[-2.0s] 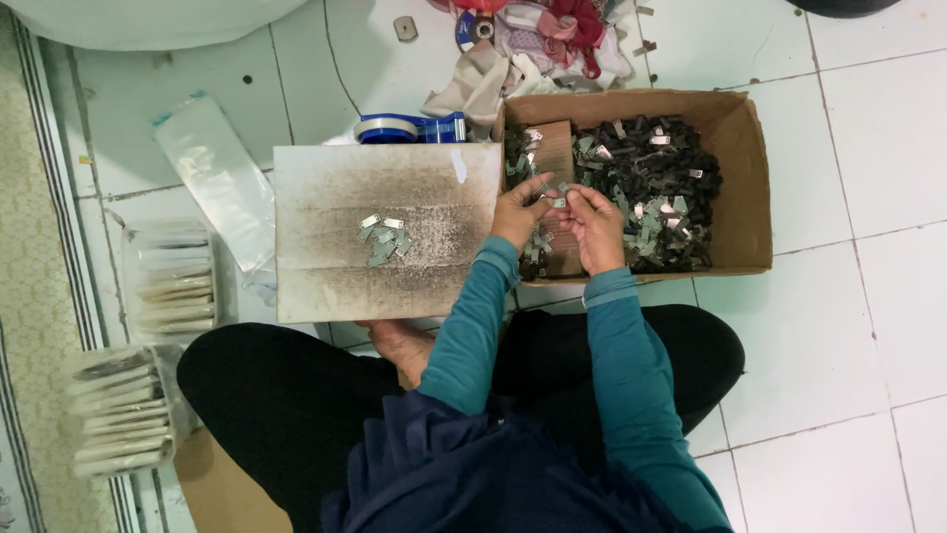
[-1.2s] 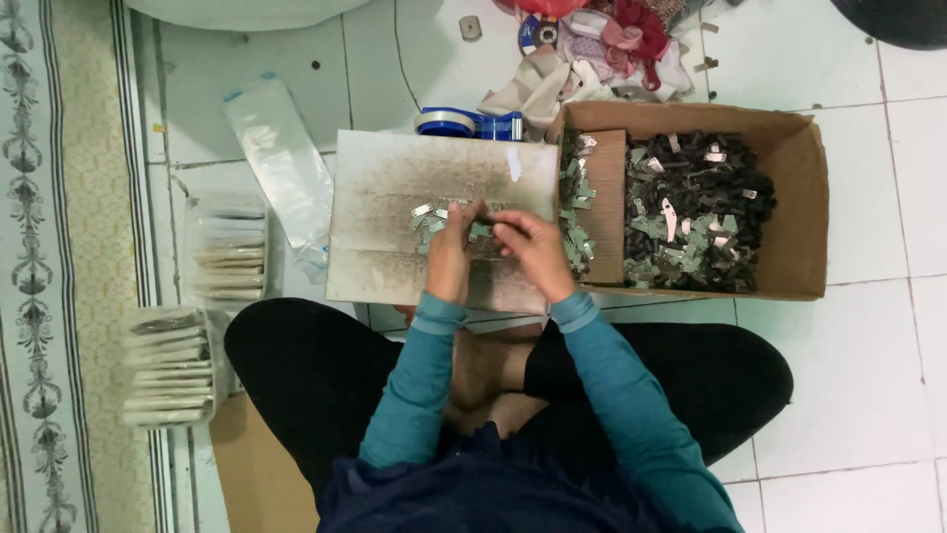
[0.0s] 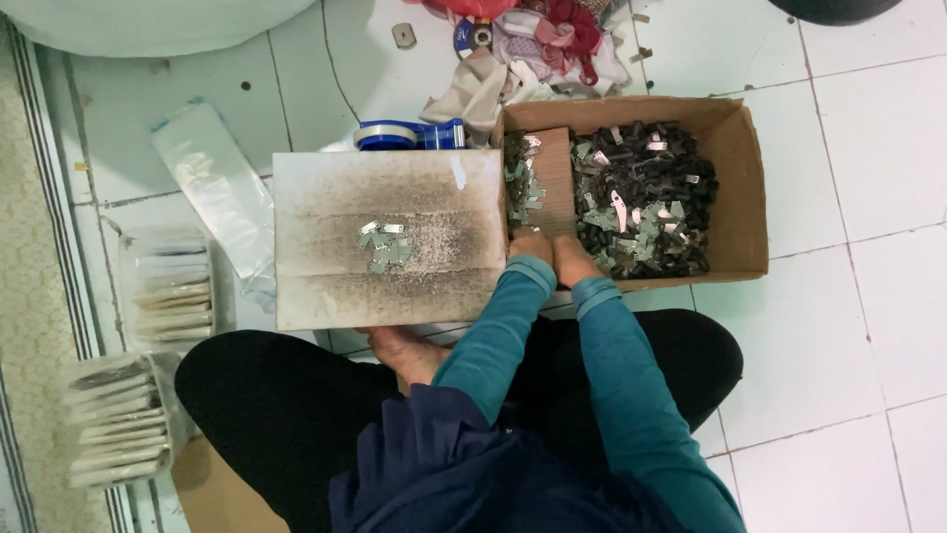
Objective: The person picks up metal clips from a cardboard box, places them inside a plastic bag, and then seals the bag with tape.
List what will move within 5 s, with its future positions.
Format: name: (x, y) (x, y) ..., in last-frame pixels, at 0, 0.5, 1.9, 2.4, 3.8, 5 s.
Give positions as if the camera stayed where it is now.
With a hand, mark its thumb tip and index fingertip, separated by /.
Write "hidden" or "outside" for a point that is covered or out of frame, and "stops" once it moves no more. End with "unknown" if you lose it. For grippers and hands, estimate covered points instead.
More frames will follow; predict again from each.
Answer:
small metal clips bunch: hidden hidden (538, 197) (536, 188) (540, 181) (369, 242)
left hand: (532, 249)/(532, 249) (527, 249)/(527, 245) (544, 194)/(542, 187) (531, 184)/(534, 178) (529, 191)/(531, 170) (310, 237)/(342, 222)
right hand: (543, 253)/(547, 240) (545, 262)/(543, 255) (561, 209)/(565, 197) (546, 220)/(552, 205) (564, 186)/(573, 164) (397, 241)/(384, 231)

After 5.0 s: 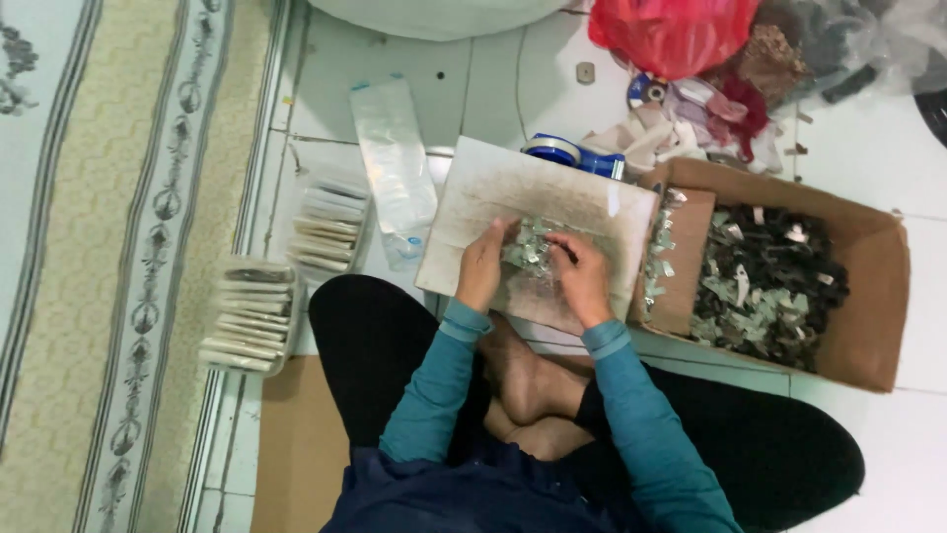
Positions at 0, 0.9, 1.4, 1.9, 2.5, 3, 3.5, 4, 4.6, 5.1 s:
clear plastic bag: (394, 166) (394, 166) (406, 143) (410, 143) (430, 221) (475, 211) (564, 278) (564, 242) (502, 255) (513, 245)
left hand: (498, 219)/(516, 218) (422, 217)/(420, 220) (416, 217)/(418, 211) (417, 220)/(416, 206) (418, 221)/(424, 209) (389, 210)/(401, 192) (497, 265)/(477, 205) (453, 266)/(457, 261) (498, 251)/(482, 254) (483, 230)/(481, 197)
right hand: (552, 250)/(546, 237) (430, 212)/(433, 215) (434, 200)/(439, 208) (438, 195)/(442, 203) (437, 213)/(448, 217) (557, 204)/(553, 201) (660, 255)/(647, 257) (681, 202)/(674, 189) (486, 284)/(498, 250) (556, 221)/(569, 204)

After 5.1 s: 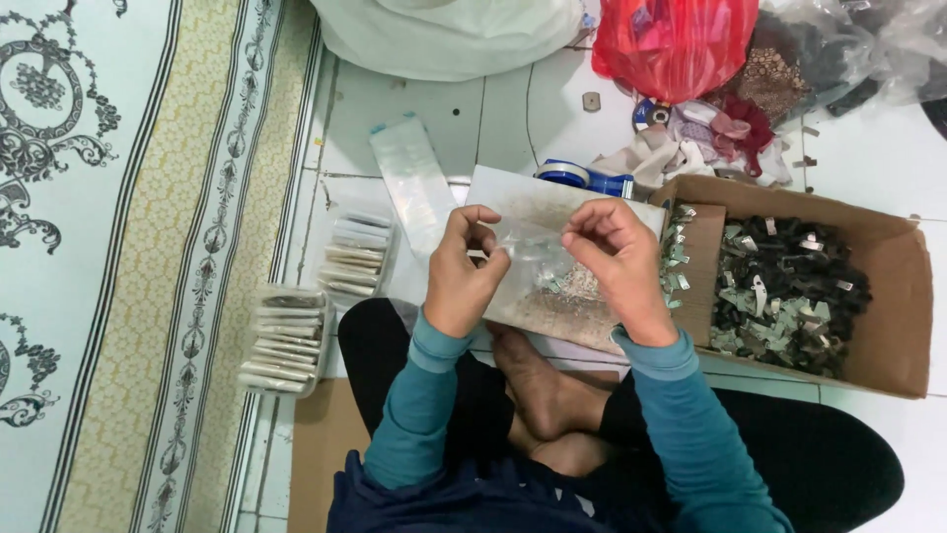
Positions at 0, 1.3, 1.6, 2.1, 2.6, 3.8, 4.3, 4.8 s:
clear plastic bag: (525, 264) (524, 265) (530, 263) (479, 232) (511, 278) (485, 250) (519, 264) (530, 273)
small metal clip: hidden hidden hidden hidden hidden (562, 263) (586, 239) hidden
left hand: (497, 252)/(494, 222) (514, 237)/(539, 215) (523, 233)/(547, 214) (436, 221)/(472, 177) (500, 264)/(518, 233) (450, 257)/(475, 206) (497, 248)/(520, 211) (516, 252)/(533, 221)
right hand: (563, 239)/(574, 222) (579, 237)/(583, 225) (561, 234)/(559, 222) (540, 244)/(548, 232) (540, 256)/(551, 242) (562, 270)/(565, 259) (593, 250)/(596, 239) (583, 231)/(582, 220)

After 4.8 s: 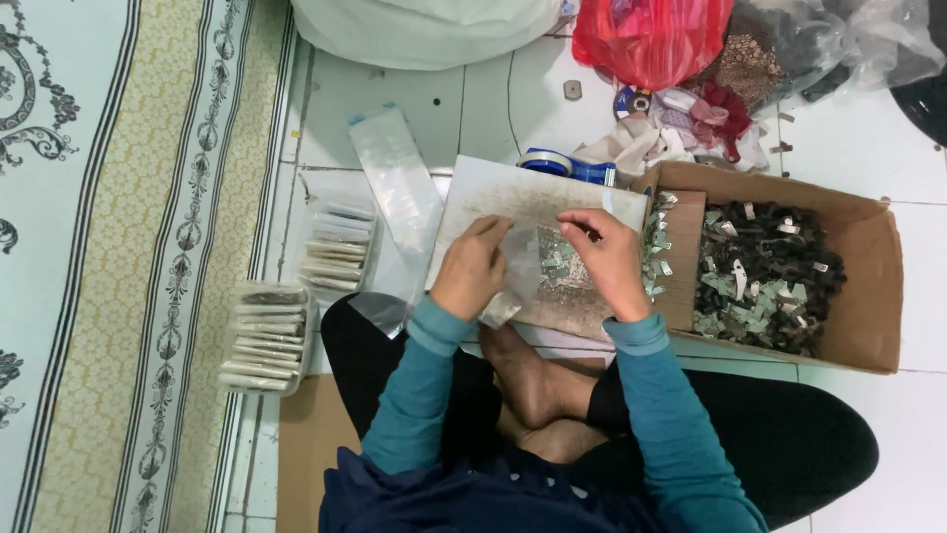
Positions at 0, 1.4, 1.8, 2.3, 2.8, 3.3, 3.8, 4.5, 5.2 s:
clear plastic bag: (511, 274) (511, 269) (471, 254) (526, 276) (479, 254) (525, 271) (535, 273) (516, 249) (511, 247)
small metal clip: hidden hidden (535, 246) (561, 224) hidden hidden hidden hidden hidden
small metal clip: hidden hidden hidden hidden (528, 257) (564, 239) (558, 232) hidden hidden
left hand: (496, 253)/(512, 221) (493, 246)/(511, 207) (433, 260)/(467, 203) (516, 251)/(531, 220) (444, 242)/(464, 192) (511, 248)/(523, 212) (522, 254)/(533, 217) (496, 239)/(508, 194) (488, 238)/(497, 193)
right hand: (563, 229)/(562, 218) (561, 222)/(560, 212) (535, 250)/(536, 243) (560, 233)/(569, 223) (530, 261)/(527, 248) (568, 253)/(571, 244) (570, 240)/(563, 229) (569, 249)/(574, 242) (571, 232)/(574, 222)

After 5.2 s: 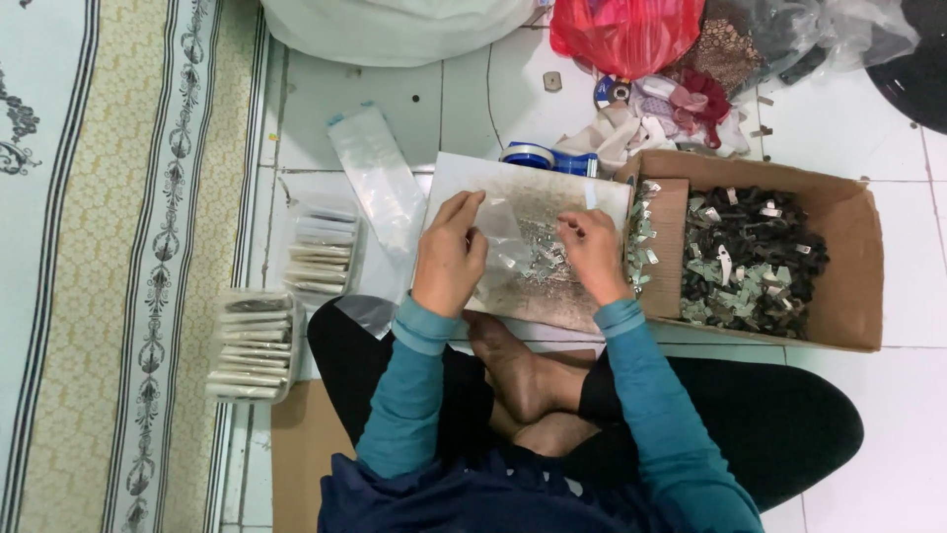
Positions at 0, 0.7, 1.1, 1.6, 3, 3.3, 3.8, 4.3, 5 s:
clear plastic bag: (497, 244) (532, 252) (470, 224) (523, 252) (488, 233) (495, 237) (495, 227) (490, 221) (510, 227)
small metal clip: (559, 224) (538, 225) hidden hidden hidden hidden hidden hidden hidden
small metal clip: hidden hidden (544, 235) (569, 209) hidden hidden hidden hidden hidden
small metal clip: hidden hidden hidden hidden (513, 255) (530, 257) (544, 218) hidden hidden
left hand: (474, 236)/(482, 190) (517, 236)/(524, 200) (439, 233)/(450, 176) (504, 239)/(512, 201) (465, 235)/(473, 189) (476, 235)/(485, 191) (473, 230)/(483, 183) (460, 214)/(469, 166) (488, 226)/(497, 179)
right hand: (558, 226)/(561, 216) (549, 221)/(554, 209) (547, 242)/(546, 228) (573, 216)/(574, 208) (511, 257)/(519, 245) (533, 244)/(538, 235) (542, 219)/(549, 209) (502, 266)/(508, 265) (562, 195)/(557, 183)

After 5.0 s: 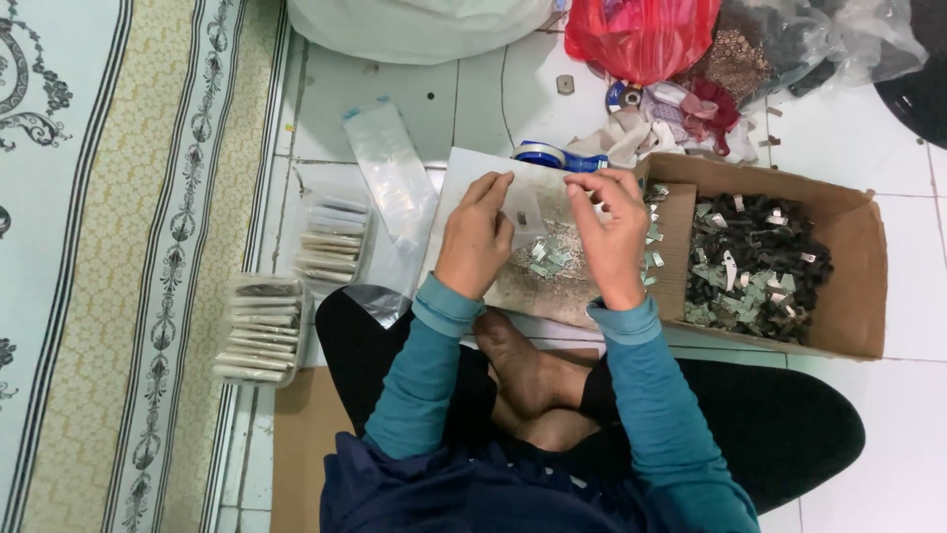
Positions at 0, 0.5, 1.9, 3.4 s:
left hand: (497, 217)/(508, 171) (490, 202)/(503, 152) (501, 208)/(511, 161) (506, 212)/(516, 159)
right hand: (571, 189)/(567, 177) (543, 258)/(537, 247) (555, 245)/(558, 237) (567, 231)/(569, 224)

